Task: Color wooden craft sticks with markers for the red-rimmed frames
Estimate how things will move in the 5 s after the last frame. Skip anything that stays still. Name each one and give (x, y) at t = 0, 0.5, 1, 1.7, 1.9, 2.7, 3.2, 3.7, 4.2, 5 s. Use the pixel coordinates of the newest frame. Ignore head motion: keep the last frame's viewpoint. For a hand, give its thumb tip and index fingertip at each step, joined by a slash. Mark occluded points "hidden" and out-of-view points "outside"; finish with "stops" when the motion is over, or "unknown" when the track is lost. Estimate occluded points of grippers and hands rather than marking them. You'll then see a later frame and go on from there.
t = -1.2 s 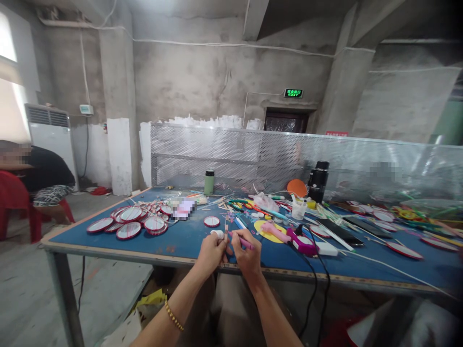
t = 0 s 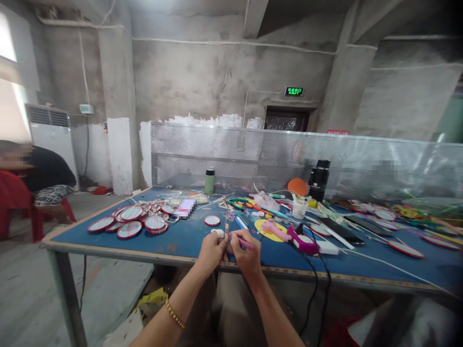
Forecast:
pink marker: (245, 242) (244, 242) (244, 242) (243, 242) (244, 243) (245, 242) (244, 241) (252, 249) (282, 263) (259, 231)
wooden craft stick: (226, 236) (226, 236) (226, 236) (226, 236) (226, 236) (227, 236) (227, 235) (227, 238) (231, 226) (231, 226)
left hand: (231, 235)/(228, 247) (231, 235)/(228, 247) (232, 235)/(227, 247) (233, 235)/(228, 247) (233, 235)/(227, 247) (232, 237)/(229, 246) (232, 238)/(229, 245) (230, 238)/(230, 241) (236, 232)/(230, 236) (232, 231)/(230, 236)
right hand: (234, 234)/(231, 239) (234, 234)/(231, 239) (234, 234)/(231, 238) (235, 233)/(231, 237) (234, 234)/(230, 238) (235, 233)/(231, 235) (236, 232)/(232, 237) (242, 236)/(237, 234) (279, 254)/(266, 248) (261, 224)/(255, 218)

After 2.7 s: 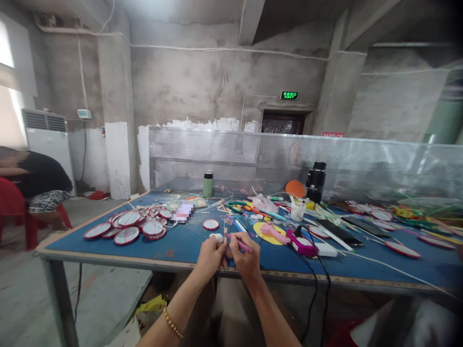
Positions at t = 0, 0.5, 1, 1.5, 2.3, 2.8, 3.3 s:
pink marker: (243, 246) (242, 245) (251, 253) (281, 266) (257, 234) (248, 226) (248, 226)
wooden craft stick: (225, 240) (225, 239) (226, 242) (229, 230) (229, 229) (230, 228) hidden
left hand: (230, 241)/(227, 250) (231, 242)/(228, 249) (229, 242)/(228, 245) (234, 235)/(228, 240) stops
right hand: (233, 237)/(229, 239) (234, 236)/(230, 241) (240, 240)/(235, 237) (278, 257)/(265, 251) (259, 227)/(253, 221) (242, 214)/(242, 213) (270, 226)/(272, 228)

